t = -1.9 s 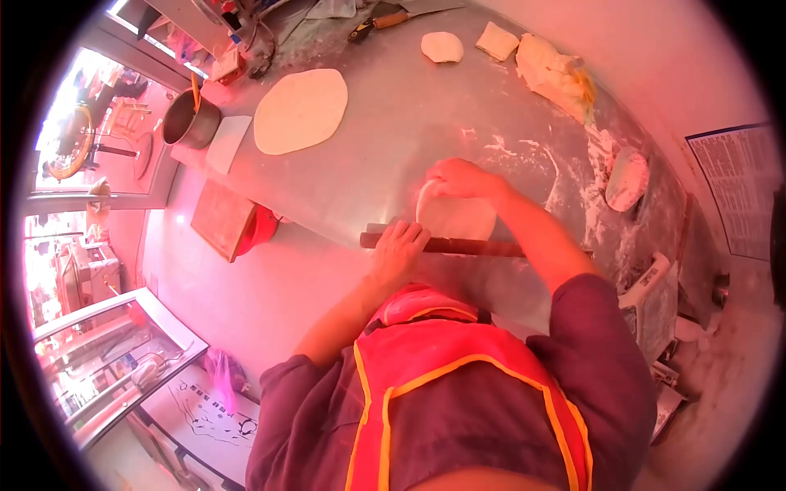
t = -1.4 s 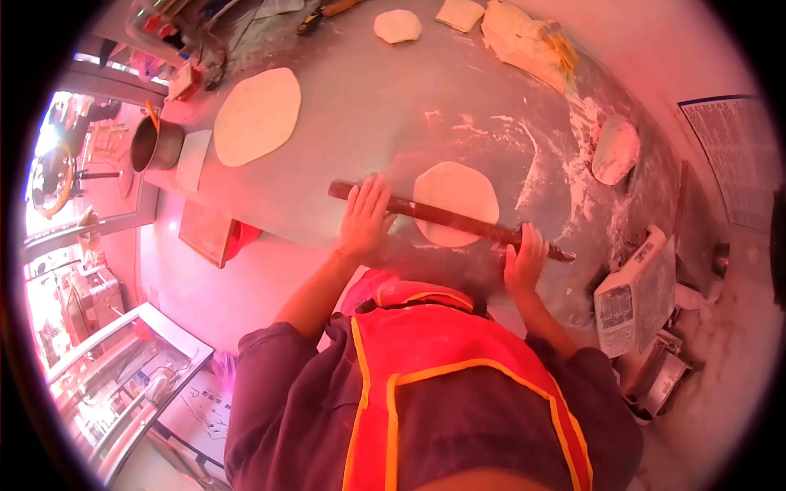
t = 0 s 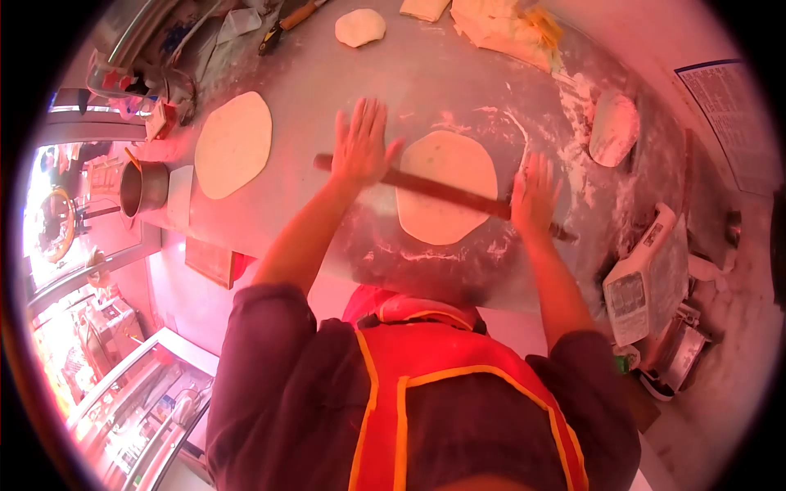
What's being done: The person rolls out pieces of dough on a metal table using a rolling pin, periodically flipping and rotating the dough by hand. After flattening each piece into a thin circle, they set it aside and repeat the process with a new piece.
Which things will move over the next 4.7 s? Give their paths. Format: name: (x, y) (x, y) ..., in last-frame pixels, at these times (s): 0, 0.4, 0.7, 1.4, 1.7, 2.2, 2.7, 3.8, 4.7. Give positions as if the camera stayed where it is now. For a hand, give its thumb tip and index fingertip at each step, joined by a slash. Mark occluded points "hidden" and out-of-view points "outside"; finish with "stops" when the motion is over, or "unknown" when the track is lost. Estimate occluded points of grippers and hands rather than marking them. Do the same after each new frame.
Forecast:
long wooden rolling pin: (448, 194) (441, 226) (414, 249) (360, 214) (376, 227) (414, 241) (434, 265) (439, 217) (453, 198)
round piece of dough: (447, 188) (447, 186) (447, 184) (432, 174) (431, 164) (436, 167) (441, 173) (438, 168) (432, 171)
left hand: (397, 144)/(378, 110) (371, 217)/(368, 190) (344, 299)/(337, 291) (309, 294)/(299, 293) (325, 298)/(313, 298) (365, 314)/(348, 315) (390, 314)/(376, 310) (411, 220)/(411, 191) (485, 157)/(485, 120)
right hand: (515, 184)/(530, 160) (490, 254)/(499, 229) (468, 225)/(466, 198) (370, 143)/(357, 115) (393, 170)/(381, 138) (423, 187)/(411, 156) (483, 226)/(477, 199) (506, 285)/(514, 268) (501, 289)/(512, 266)

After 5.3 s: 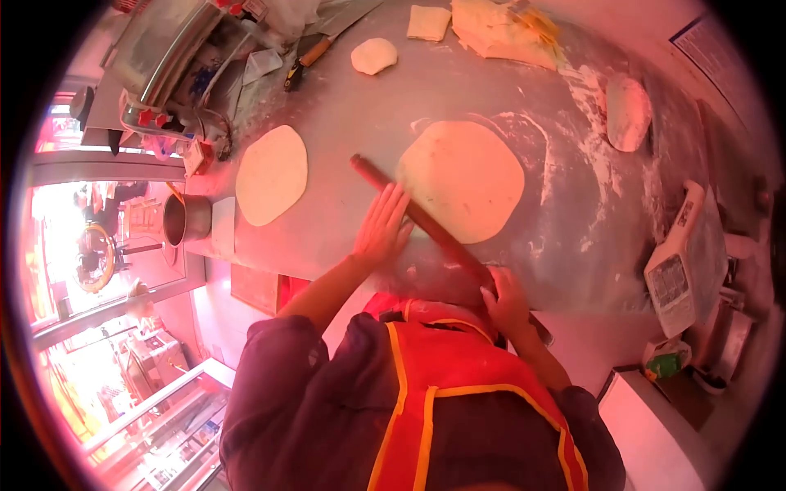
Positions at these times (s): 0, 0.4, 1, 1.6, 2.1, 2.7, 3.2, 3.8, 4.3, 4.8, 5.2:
long wooden rolling pin: (448, 243) (538, 206) (587, 175) (587, 175) (587, 175) (587, 175) (587, 175) (587, 175) (575, 189) (510, 242) (500, 176)
round piece of dough: (461, 180) (459, 179) (460, 180) (509, 200) (273, 173) stops
round piece of dough: (373, 55) (373, 55) (373, 55) (373, 55) (373, 55) (388, 81) (547, 123) (510, 195) (511, 211) (500, 226) (500, 189)
left hand: (416, 226)/(410, 191) (556, 150)/(557, 121) (424, 162)/(410, 158) (444, 259)/(444, 246) (351, 247)/(345, 238) (343, 234)/(343, 227) (423, 237)/(422, 229) (524, 202)/(528, 173) (526, 215)/(520, 185) (427, 237)/(411, 212) (444, 129)/(424, 105)
right hand: (485, 290)/(493, 266) (555, 254)/(568, 236) (560, 210)/(566, 192) (506, 166)/(506, 152) (288, 127)/(293, 103) (385, 76)/(407, 67) (539, 134)/(541, 118) (573, 217)/(587, 194) (585, 230)/(595, 215) (554, 248)/(563, 225) (559, 149)/(570, 130)

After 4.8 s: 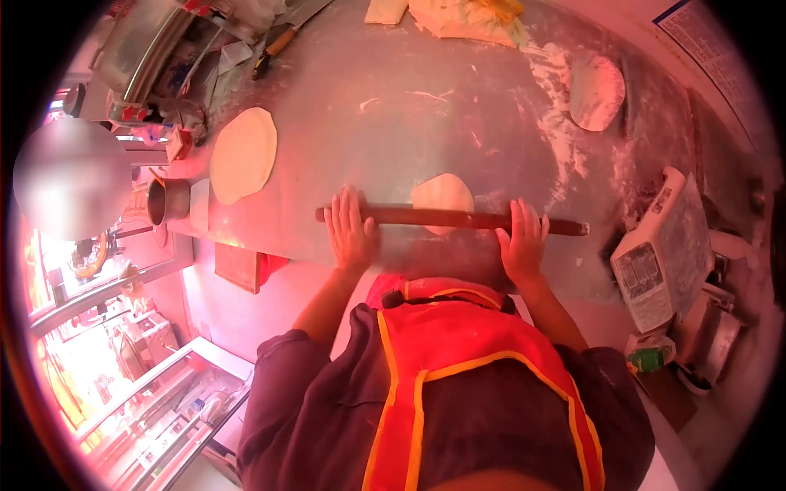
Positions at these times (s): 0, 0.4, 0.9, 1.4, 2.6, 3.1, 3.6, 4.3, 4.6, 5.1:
long wooden rolling pin: (452, 218) (447, 153) (431, 202) (413, 232) (412, 174) (408, 214) (388, 241) (399, 238) (395, 227) (403, 131)
round piece of dough: (442, 203) (443, 166) (438, 180) (393, 196) (420, 165) (425, 169) (398, 91) (472, 164) (407, 179) (415, 154)
left hand: (370, 213)/(354, 189) (388, 109)/(370, 87) (367, 205)/(358, 175) (357, 243)/(357, 236) (355, 168)/(338, 142) (349, 222)/(351, 206) (344, 259)/(345, 244) (353, 260)/(353, 245) (351, 245)/(347, 226) (360, 101)/(344, 77)
right hand: (500, 227)/(509, 203) (511, 126)/(524, 106) (486, 219)/(503, 192) (372, 185)/(370, 174) (482, 171)/(492, 144) (434, 146)/(436, 131) (401, 71)/(399, 52) (450, 155)/(465, 125) (420, 195)/(428, 160) (492, 108)/(501, 86)

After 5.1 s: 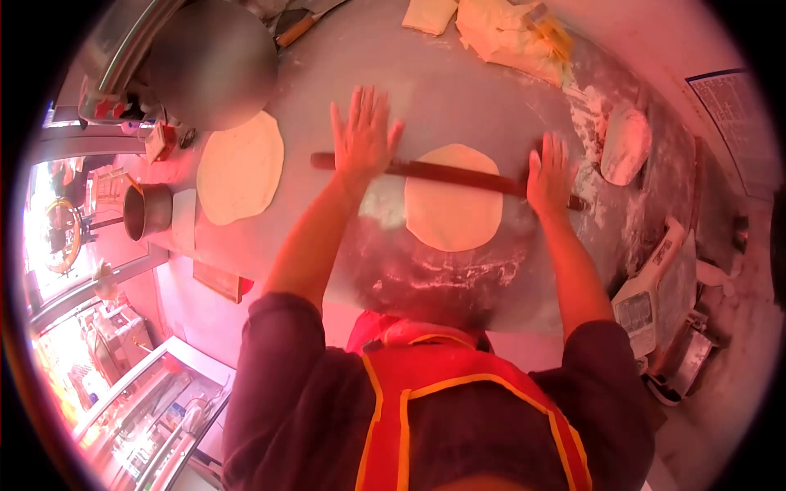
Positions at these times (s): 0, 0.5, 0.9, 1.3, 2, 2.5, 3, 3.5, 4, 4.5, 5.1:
long wooden rolling pin: (450, 176) (440, 248) (423, 287) (390, 326) (368, 299) (330, 177) (330, 177) (330, 177) (330, 177) (330, 177) (418, 273)
round piece of dough: (453, 198) (452, 205) (450, 215) (443, 219) (440, 204) (446, 207) (384, 274) (383, 238) (478, 135) (474, 214) (473, 222)
left hand: (397, 126)/(381, 93) (376, 221)/(363, 190) (376, 244)/(358, 213) (350, 316)/(343, 300) (354, 326)/(347, 323) (340, 254)/(324, 233) (371, 264)/(380, 236) (369, 221)/(381, 187) (453, 138)/(462, 106) (397, 249)/(393, 234) (368, 291)/(362, 279)
right hand: (535, 156)/(548, 134) (518, 245)/(528, 219) (509, 258)/(522, 234) (492, 261)/(491, 239) (469, 213)/(470, 183) (457, 185)/(457, 173) (592, 196)/(610, 204) (484, 183)/(490, 156) (520, 156)/(504, 142) (500, 206)/(520, 177) (502, 235)/(520, 202)

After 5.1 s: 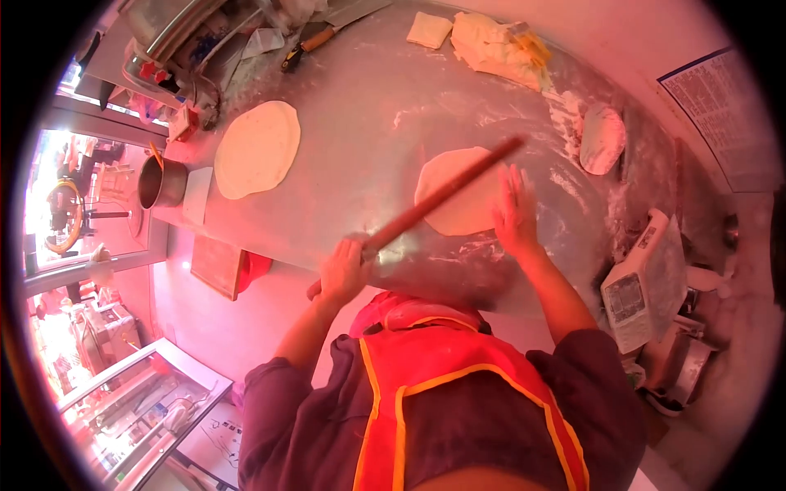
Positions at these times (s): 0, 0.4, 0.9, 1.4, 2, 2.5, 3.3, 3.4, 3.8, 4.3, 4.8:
long wooden rolling pin: (415, 215) (394, 193) (367, 173) (395, 212) (424, 258) (349, 186) (316, 133) (316, 133) (316, 133) (316, 133) (307, 142)
round piece of dough: (463, 191) (452, 176) (442, 164) (443, 166) (453, 175) (441, 169) (443, 177) (446, 186) (472, 113) (437, 183) (432, 185)
left hand: (367, 260)/(362, 247) (335, 260)/(335, 234) (318, 250)/(312, 225) (343, 278)/(340, 252) (377, 302)/(380, 278) (326, 258)/(315, 237) (444, 141)/(449, 121) (444, 146)/(451, 136) (432, 106)/(437, 95) (370, 214)/(378, 199) (280, 212)/(272, 202)
right hand: (490, 205)/(503, 172) (437, 147)/(437, 119) (423, 129)/(420, 106) (465, 184)/(463, 157) (492, 230)/(492, 199) (370, 108)/(368, 84) (484, 183)/(487, 176) (490, 187)/(491, 181) (524, 138)/(518, 124) (465, 187)/(469, 159) (421, 230)/(418, 196)

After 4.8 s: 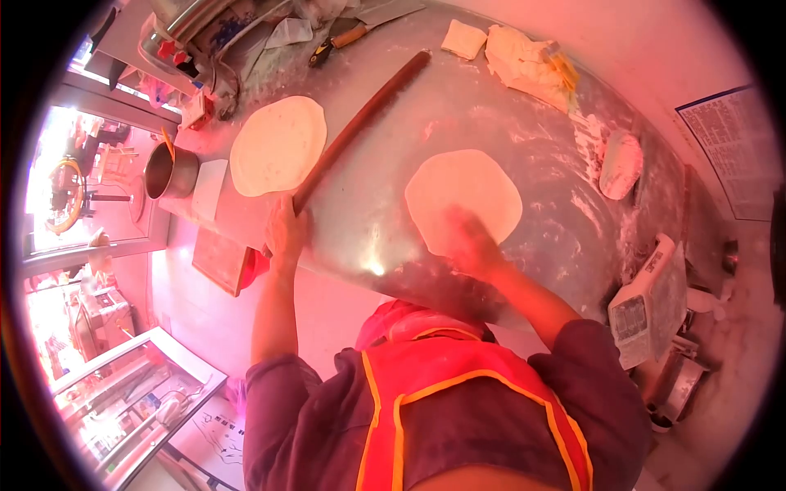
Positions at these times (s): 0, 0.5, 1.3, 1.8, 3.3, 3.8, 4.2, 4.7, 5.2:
long wooden rolling pin: (338, 145) (418, 241) (426, 248) (492, 219) (431, 245) (441, 245) (371, 162) (368, 157) (368, 157)
round piece of dough: (463, 201) (461, 199) (461, 192) (466, 198) (458, 195) (452, 192) (460, 186) (381, 256) (196, 167)
left hand: (301, 215)/(293, 204) (337, 280)/(339, 259) (354, 264)/(354, 249) (499, 172)/(496, 143) (407, 325)/(395, 320) (405, 324)/(395, 316) (346, 236)/(336, 226) (433, 245)/(433, 239) (221, 151)/(211, 144)
right hand: (448, 245)/(449, 211) (476, 220)/(483, 191) (520, 246)/(523, 226) (536, 298)/(547, 282) (435, 197)/(423, 171) (482, 204)/(479, 176) (494, 168)/(500, 162) (385, 291)/(380, 282) (465, 226)/(465, 208)

